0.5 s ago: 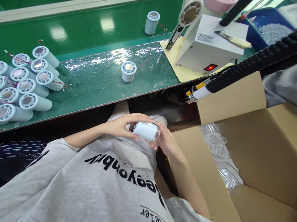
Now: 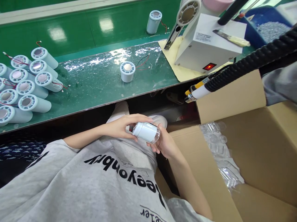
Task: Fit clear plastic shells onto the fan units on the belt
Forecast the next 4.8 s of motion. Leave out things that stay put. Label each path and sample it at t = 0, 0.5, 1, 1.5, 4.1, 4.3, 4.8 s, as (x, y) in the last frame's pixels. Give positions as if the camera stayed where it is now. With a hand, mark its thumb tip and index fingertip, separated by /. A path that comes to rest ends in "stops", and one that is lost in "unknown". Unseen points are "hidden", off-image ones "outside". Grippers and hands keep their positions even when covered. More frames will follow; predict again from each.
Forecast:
light blue fan unit: (145, 131) (168, 111) (171, 107) (172, 102) hidden hidden hidden
clear plastic shell: (151, 133) (170, 113) (172, 109) (173, 104) hidden hidden hidden
light blue fan unit: hidden hidden hidden hidden (132, 117) (140, 118) (142, 123)
left hand: (140, 143)/(155, 123) (165, 119)/(179, 105) (167, 114)/(182, 102) (173, 109)/(186, 98) (134, 106)/(135, 109) (148, 108)/(144, 112) (150, 123)/(149, 122)
right hand: (158, 121)/(147, 130) (177, 106)/(166, 111) (177, 104)/(167, 106) (176, 101)/(166, 102) (232, 117)/(228, 119) (216, 129)/(210, 123) (148, 132)/(147, 130)

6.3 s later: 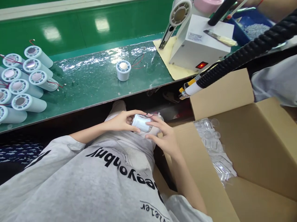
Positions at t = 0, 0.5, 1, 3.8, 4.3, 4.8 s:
light blue fan unit: (141, 123) (143, 128) (144, 128) (108, 15) stops
clear plastic shell: (151, 126) (148, 129) (149, 129) (109, 17) stops
light blue fan unit: (123, 70) (123, 70) (123, 70) (128, 82) (141, 126) (138, 122)
clear plastic shell: hidden hidden hidden (234, 126) (155, 126) (152, 130)
left hand: (141, 134)/(148, 116) (140, 141)/(153, 121) (139, 141)/(153, 122) (137, 78)/(131, 83) (148, 127)/(148, 126) (145, 118)/(143, 121)
right hand: (145, 131)/(146, 126) (149, 138)/(151, 126) (155, 129)/(152, 125) (221, 123)/(220, 127) (153, 130)/(148, 127) (149, 137)/(149, 128)

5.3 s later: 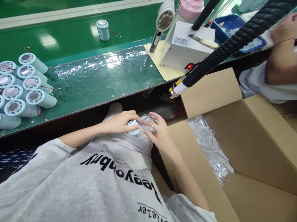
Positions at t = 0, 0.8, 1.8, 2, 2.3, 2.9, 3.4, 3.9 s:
light blue fan unit: (134, 127) (140, 127) (141, 131) (141, 131) (141, 132) (147, 121) (162, 105) (154, 120)
clear plastic shell: (147, 124) (146, 128) (147, 132) (147, 132) (146, 134) (150, 124) (163, 108) (156, 122)
left hand: (139, 127)/(142, 125) (139, 136)/(147, 120) (137, 142)/(150, 123) (137, 142)/(151, 124) (136, 143)/(150, 124) (141, 132)/(154, 108) (159, 113)/(170, 98) (151, 129)/(161, 113)
right hand: (142, 129)/(141, 123) (149, 129)/(148, 131) (150, 135)/(149, 125) (152, 131)/(149, 126) (155, 126)/(148, 128) (156, 113)/(144, 120) (168, 104)/(157, 105) (170, 121)/(153, 118)

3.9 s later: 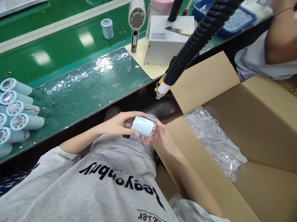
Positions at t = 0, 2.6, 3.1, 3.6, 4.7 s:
light blue fan unit: (143, 126) (83, 44) stops
clear plastic shell: (146, 127) (84, 46) stops
light blue fan unit: hidden hidden (23, 93) (102, 122) (125, 131)
clear plastic shell: hidden hidden hidden (140, 137) (131, 131)
left hand: (140, 137)/(150, 117) (75, 63)/(65, 50) (41, 86)/(24, 85) (101, 108)/(108, 115) (126, 141)/(133, 123)

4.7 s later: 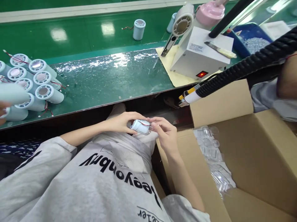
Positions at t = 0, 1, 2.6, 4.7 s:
light blue fan unit: (141, 126) (143, 130) (145, 133) (115, 33)
clear plastic shell: (146, 128) (149, 131) (148, 134) (115, 35)
light blue fan unit: hidden (59, 66) (59, 66) (80, 71)
left hand: (139, 136)/(149, 122) (138, 141)/(152, 122) (138, 144)/(152, 124) (89, 73)/(91, 70)
right hand: (151, 122)/(150, 128) (151, 134)/(151, 125) (147, 143)/(147, 125) unknown

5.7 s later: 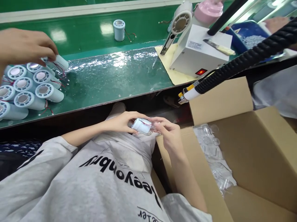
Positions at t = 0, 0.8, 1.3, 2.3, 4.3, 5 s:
light blue fan unit: (142, 126) (143, 129) (143, 131) (145, 131) (106, 32) (106, 32)
clear plastic shell: (149, 128) (151, 130) (149, 133) (149, 132) (106, 34) (106, 34)
light blue fan unit: (58, 62) (58, 62) (58, 62) (58, 62) (92, 86) (135, 126)
clear plastic shell: hidden hidden hidden hidden (169, 132) (154, 126)
left hand: (141, 137)/(150, 120) (139, 141)/(153, 122) (138, 141)/(152, 123) (139, 142)/(153, 121) (98, 76)/(104, 86) (142, 127)/(143, 125)
right hand: (152, 124)/(153, 131) (151, 137)/(152, 122) (155, 127)/(148, 127) (149, 140)/(148, 123) (157, 134)/(152, 122) (145, 130)/(145, 121)

